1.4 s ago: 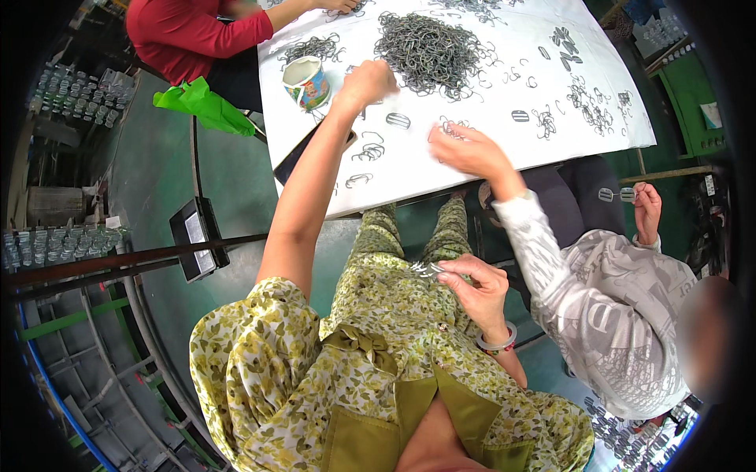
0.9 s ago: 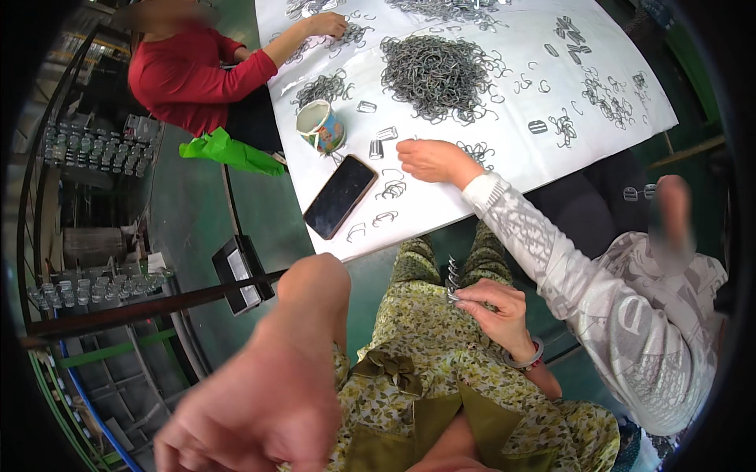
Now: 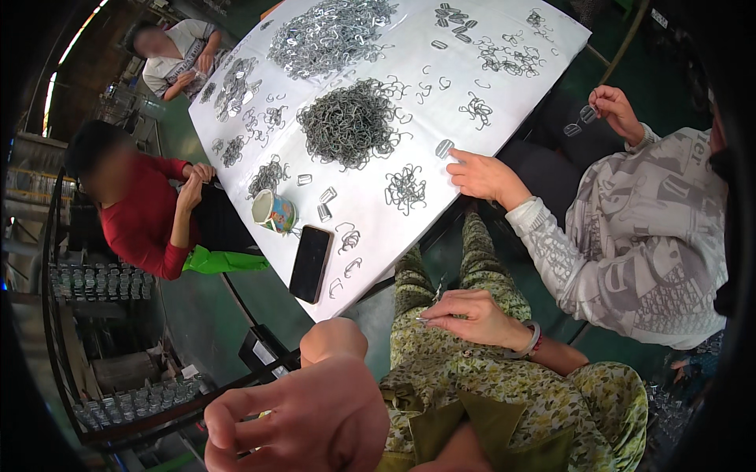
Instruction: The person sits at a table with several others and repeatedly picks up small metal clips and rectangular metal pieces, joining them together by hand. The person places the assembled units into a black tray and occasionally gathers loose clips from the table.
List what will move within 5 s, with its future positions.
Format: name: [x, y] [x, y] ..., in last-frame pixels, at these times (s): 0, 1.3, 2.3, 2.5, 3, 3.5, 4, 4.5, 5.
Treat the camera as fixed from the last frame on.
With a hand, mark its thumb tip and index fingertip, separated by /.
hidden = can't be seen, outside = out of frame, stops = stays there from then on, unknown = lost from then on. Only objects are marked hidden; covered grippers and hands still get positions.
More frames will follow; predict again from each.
chain of linked metal buckles and clips: [435, 301] [444, 292] [430, 319] [434, 307] [432, 295] [423, 298] [435, 304] [431, 281] [449, 235]
rectangular slotted metal buckle: [444, 147] [447, 144] [436, 135] [399, 170] [352, 210] stops
small curved wire clip: hidden hidden hidden hidden hidden hidden hidden [387, 181] [443, 216]
left hand: outside [443, 150]/[438, 152] [423, 139]/[422, 137] [391, 179]/[386, 174] [346, 171]/[345, 167] [358, 153]/[354, 155] [343, 156]/[341, 157] [379, 173]/[383, 173] [439, 227]/[435, 222]
right hand: [431, 324]/[423, 315] [439, 308]/[435, 298] [437, 322]/[432, 314] [444, 318]/[439, 311] [445, 303]/[441, 295] [442, 303]/[439, 297] [445, 308]/[443, 300] [452, 271]/[442, 263] [460, 220]/[452, 211]

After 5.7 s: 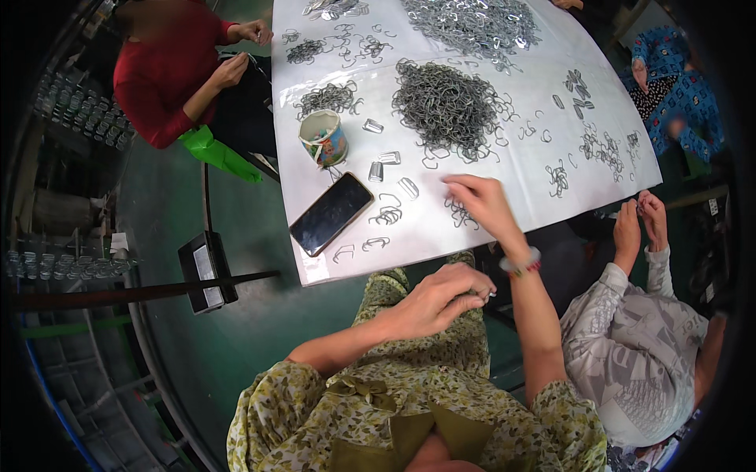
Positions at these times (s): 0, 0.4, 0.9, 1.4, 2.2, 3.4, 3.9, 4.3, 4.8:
chain of linked metal buckles and clips: [487, 295] [460, 297] [473, 271] [497, 267] [490, 272] [476, 290] [476, 296] [487, 290] [466, 284]
rectangular slotted metal buckle: [409, 186] [409, 186] [409, 186] [409, 186] [409, 186] [556, 174] [562, 178] [508, 186] [508, 186]
rectangular slotted metal buckle: [390, 157] [435, 188] [508, 244] [521, 263] hidden hidden hidden hidden hidden
left hand: [479, 302]/[480, 296] [455, 305]/[457, 301] [483, 276]/[481, 270] [496, 276]/[490, 263] [571, 236]/[588, 216] [550, 181]/[546, 173] [558, 175]/[555, 173] [510, 171]/[517, 164] [498, 196]/[499, 179]
right hand: [454, 187]/[447, 180] [395, 162]/[390, 150] [506, 248]/[511, 211] [515, 266]/[523, 244] [491, 276]/[496, 273] [472, 303]/[477, 299] [472, 304]/[477, 300] [474, 307]/[480, 303] [467, 298]/[472, 294]

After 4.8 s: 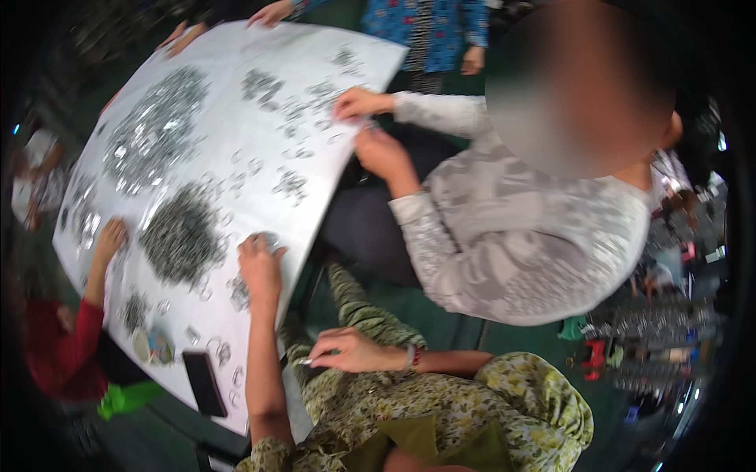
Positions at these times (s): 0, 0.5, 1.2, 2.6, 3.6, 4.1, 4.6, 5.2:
rectangular slotted metal buckle: [269, 240] [263, 253] [254, 273] [218, 333] stops
small curved wire clip: hidden hidden hidden [234, 293] [306, 349] [312, 353] [313, 361] [304, 364]
left hand: [276, 251]/[263, 239] [273, 239]/[274, 225] [251, 285]/[252, 269] [233, 299]/[232, 295] [312, 357]/[305, 352] [316, 365]/[306, 364] [318, 369]/[309, 371] [305, 372]/[296, 374]
right hand: [314, 365]/[315, 358] [316, 367]/[315, 361] [318, 367]/[318, 362] [309, 352]/[308, 344] [319, 345]/[317, 339] [344, 307]/[332, 294] [272, 293]/[236, 243] [203, 234]/[196, 150]

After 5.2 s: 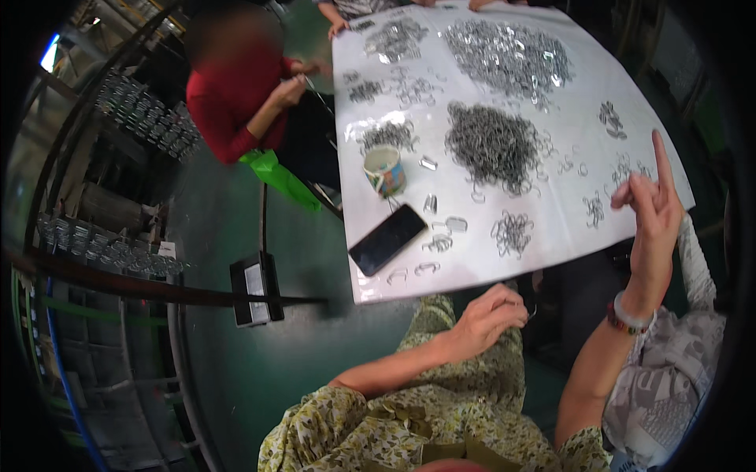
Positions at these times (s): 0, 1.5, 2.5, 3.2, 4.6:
chain of linked metal buckles and clips: [526, 314] [513, 311] [511, 303] [532, 309] [528, 307]
rectangular slotted metal buckle: [430, 203] [430, 203] [528, 288] [548, 307] hidden
left hand: [516, 318]/[521, 312] [507, 317]/[508, 308] [509, 307]/[509, 300] [516, 299]/[518, 274] [529, 136]/[528, 136]
right hand: [633, 176]/[648, 136] [455, 212]/[449, 197] [530, 285]/[530, 264] [538, 317]/[550, 308] [524, 331]/[532, 320]

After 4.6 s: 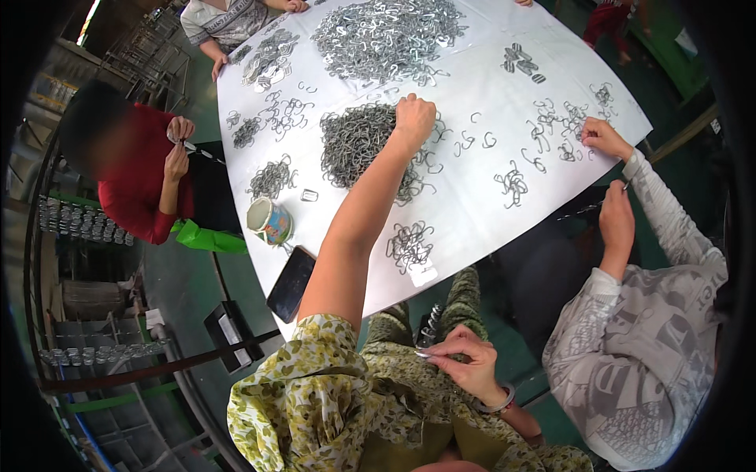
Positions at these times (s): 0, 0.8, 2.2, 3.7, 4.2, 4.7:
chain of linked metal buckles and clips: [428, 334] [432, 329] [363, 328] [423, 335] [426, 318] [407, 346]
rectangular slotted metal buckle: [310, 196] [310, 196] [310, 196] [426, 335] [420, 336] hidden
left hand: [421, 117]/[420, 117] [433, 268]/[433, 262] [403, 356]/[398, 351] [403, 310]/[395, 293] [434, 127]/[434, 123] [428, 131]/[429, 125]
right hand: [430, 357]/[431, 350] [441, 330]/[448, 321] [333, 205]/[334, 198] [434, 337]/[437, 325] [425, 341]/[425, 332] [417, 352]/[415, 342]

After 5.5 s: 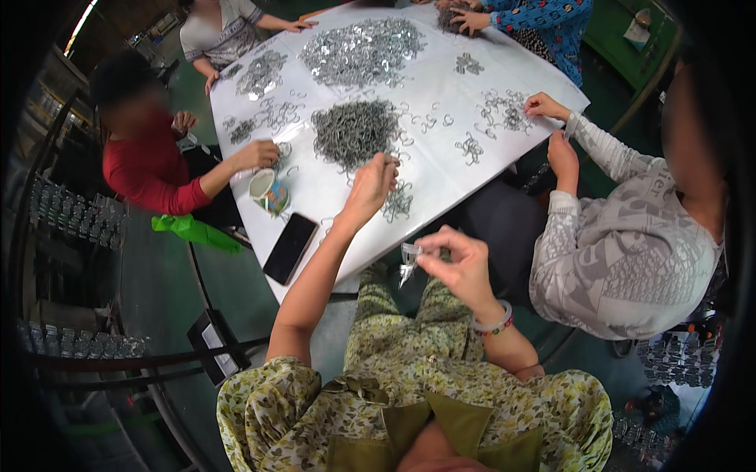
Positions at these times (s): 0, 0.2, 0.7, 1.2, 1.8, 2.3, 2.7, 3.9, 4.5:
chain of linked metal buckles and clips: [409, 262] [409, 256] [428, 248] [417, 250] [426, 239] [414, 268] [399, 288] hidden [412, 260]
small curved wire clip: [393, 163] [414, 189] [427, 212] hidden hidden hidden hidden hidden hidden
left hand: [394, 167]/[395, 165] [403, 206]/[404, 202] [420, 215]/[421, 209] [432, 220]/[436, 210] [417, 251]/[420, 246] [417, 284]/[415, 277] [407, 302]/[402, 293] [417, 305]/[423, 294] [410, 267]/[411, 263]
right hand: [419, 258]/[418, 244] [424, 245]/[420, 229] [428, 221]/[428, 207] [439, 227]/[441, 212] [487, 178]/[481, 169] [396, 202]/[389, 194] [357, 219]/[348, 213] [464, 82]/[466, 78] [437, 166]/[435, 145]

